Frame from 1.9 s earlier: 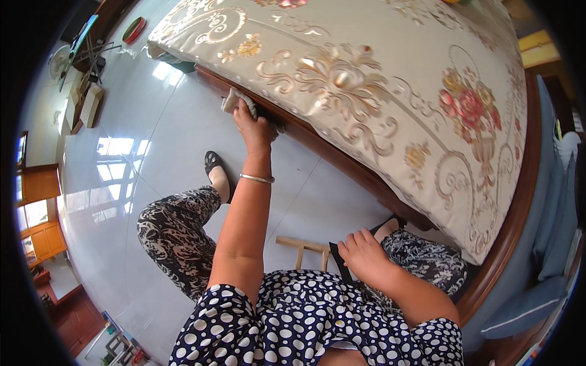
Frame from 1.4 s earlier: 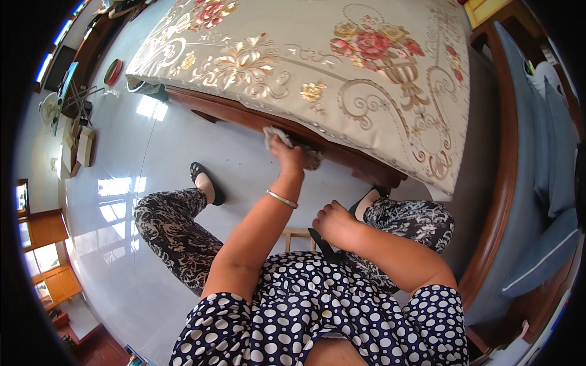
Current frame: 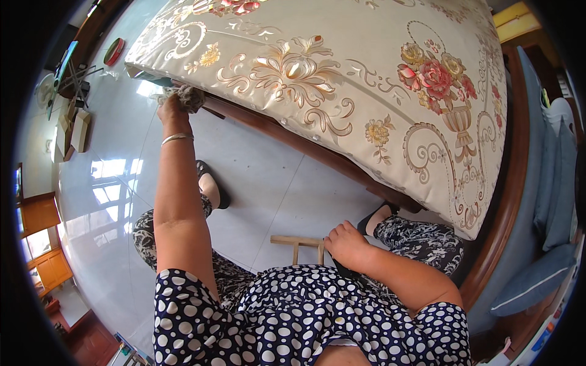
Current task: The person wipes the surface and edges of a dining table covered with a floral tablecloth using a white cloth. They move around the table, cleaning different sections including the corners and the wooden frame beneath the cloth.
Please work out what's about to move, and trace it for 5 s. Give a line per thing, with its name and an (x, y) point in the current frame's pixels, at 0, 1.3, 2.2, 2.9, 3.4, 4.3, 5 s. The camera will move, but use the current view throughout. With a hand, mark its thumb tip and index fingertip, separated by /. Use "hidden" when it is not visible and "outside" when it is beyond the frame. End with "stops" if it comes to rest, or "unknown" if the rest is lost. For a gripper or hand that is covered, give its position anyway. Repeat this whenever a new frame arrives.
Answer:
white cleaning cloth: (184, 99) (358, 179) (374, 203) (404, 190) (394, 184) hidden (395, 183)
left hand: (178, 93)/(174, 90) (359, 171)/(358, 160) (352, 196)/(355, 185) (332, 61)/(335, 39) (336, 68)/(339, 52) (347, 78)/(354, 65) (351, 73)/(354, 64)
right hand: (336, 247)/(333, 242) (358, 228)/(360, 220) (375, 211)/(370, 197) (413, 181)/(423, 175) (408, 159)/(398, 155) (410, 172)/(402, 165) (415, 176)/(408, 169)

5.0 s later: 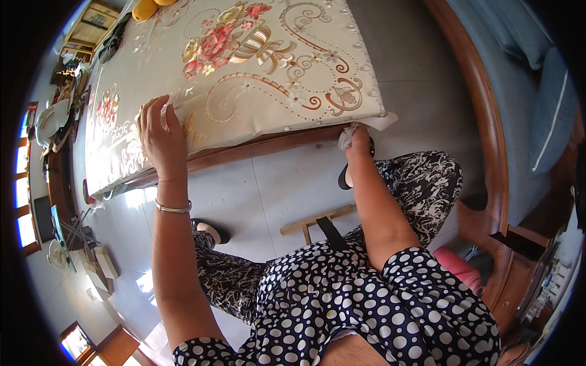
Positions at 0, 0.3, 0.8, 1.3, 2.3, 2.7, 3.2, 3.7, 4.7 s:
white cleaning cloth: (348, 137) (349, 147) hidden hidden (344, 137) (338, 146) (338, 146) (339, 146) (262, 167)
right hand: (360, 116)/(351, 115) (358, 123)/(347, 121) (357, 128)/(345, 128) (358, 122)/(345, 121) (355, 120)/(346, 113) (352, 120)/(331, 115) (350, 137)/(336, 131) (343, 125)/(331, 119) (263, 155)/(259, 156)

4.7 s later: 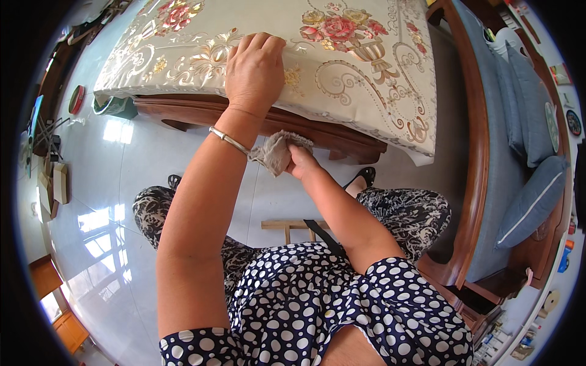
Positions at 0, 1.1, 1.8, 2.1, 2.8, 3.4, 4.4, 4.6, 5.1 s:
white cleaning cloth: (279, 152) (374, 163) (294, 131) (316, 137) (367, 154) (260, 120) (275, 127) (352, 148) (296, 131)
left hand: (279, 47)/(280, 44) (280, 48)/(281, 44) (280, 48)/(282, 45) (279, 50)/(281, 46) (233, 189)/(236, 186) (227, 210)/(229, 206) (227, 201)/(231, 197) (227, 200)/(231, 196) (236, 207)/(238, 205)
right hand: (286, 142)/(280, 141) (372, 160)/(384, 157) (298, 148)/(299, 140) (257, 132)/(254, 125) (373, 157)/(382, 140) (270, 133)/(275, 122) (290, 139)/(289, 117) (357, 157)/(362, 137) (302, 143)/(307, 125)

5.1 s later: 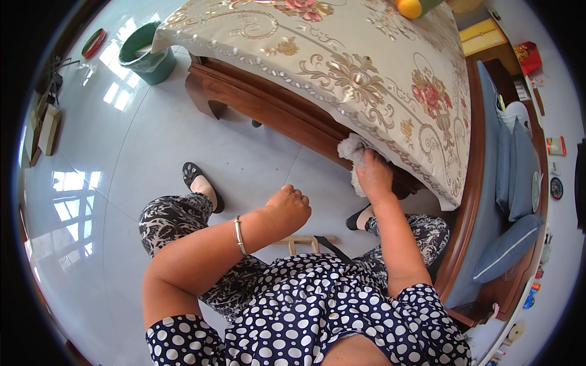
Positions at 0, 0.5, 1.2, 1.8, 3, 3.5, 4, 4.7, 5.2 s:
white cleaning cloth: (355, 156) (249, 95) (263, 105) (383, 179) (230, 89) (384, 178) (366, 169) (209, 88) (228, 94)
left hand: (293, 215)/(294, 213) (297, 219)/(297, 215) (291, 209)/(294, 205) (289, 208)/(290, 206) (301, 211)/(304, 202) (293, 215)/(295, 212) (293, 215)/(294, 212) (307, 217)/(316, 203) (302, 215)/(306, 203)
right hand: (356, 167)/(367, 154) (257, 100)/(260, 94) (272, 119)/(277, 101) (385, 187)/(393, 168) (237, 100)/(242, 85) (387, 186)/(396, 169) (362, 181)/(371, 162) (214, 95)/(218, 87) (235, 105)/(239, 92)

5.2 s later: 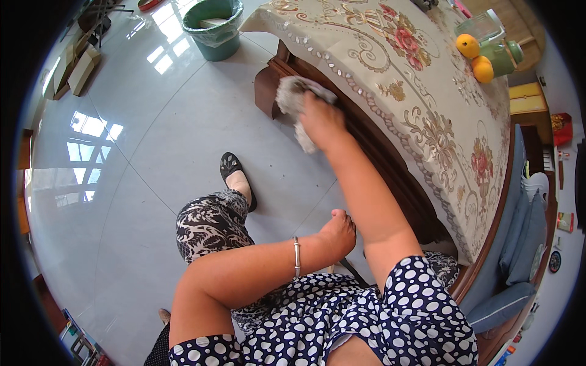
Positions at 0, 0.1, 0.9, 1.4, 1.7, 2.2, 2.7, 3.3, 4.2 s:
white cleaning cloth: (299, 102) (330, 127) (371, 174) (294, 98) (270, 77) (361, 159) (394, 198) (304, 106) (371, 171)
left hand: (339, 241)/(344, 230) (338, 242)/(341, 234) (331, 244)/(334, 239) (341, 248)/(347, 237) (355, 238)/(368, 226) (339, 248)/(342, 239) (332, 254)/(335, 246) (336, 254)/(338, 245) (336, 252)/(339, 243)
right hand: (303, 115)/(310, 103) (331, 142)/(339, 126) (367, 189)/(380, 167) (294, 109)/(303, 99) (271, 84)/(280, 78) (361, 174)/(369, 153) (390, 210)/(404, 195) (304, 119)/(314, 108) (371, 183)/(379, 164)

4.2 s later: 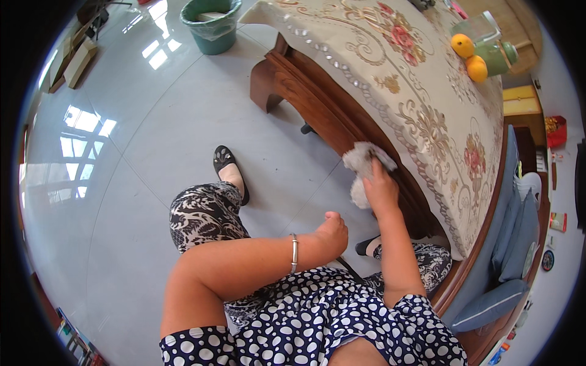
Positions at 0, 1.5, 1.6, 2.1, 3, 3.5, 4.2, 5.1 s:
white cleaning cloth: (364, 165) (311, 115) (319, 121) (404, 221) (380, 193) (307, 112) (409, 228) (323, 126)
left hand: (329, 245)/(332, 236) (326, 237)/(328, 232) (324, 238)/(326, 234) (319, 234)/(321, 232) (320, 242)/(321, 238) (327, 231)/(329, 227) (320, 235)/(322, 231) (323, 241)/(324, 237)
right hand: (364, 176)/(373, 157) (312, 132)/(322, 110) (319, 140)/(329, 117) (401, 231)/(416, 216) (375, 200)/(388, 189) (306, 129)/(317, 113) (408, 235)/(421, 223) (320, 141)/(332, 122)

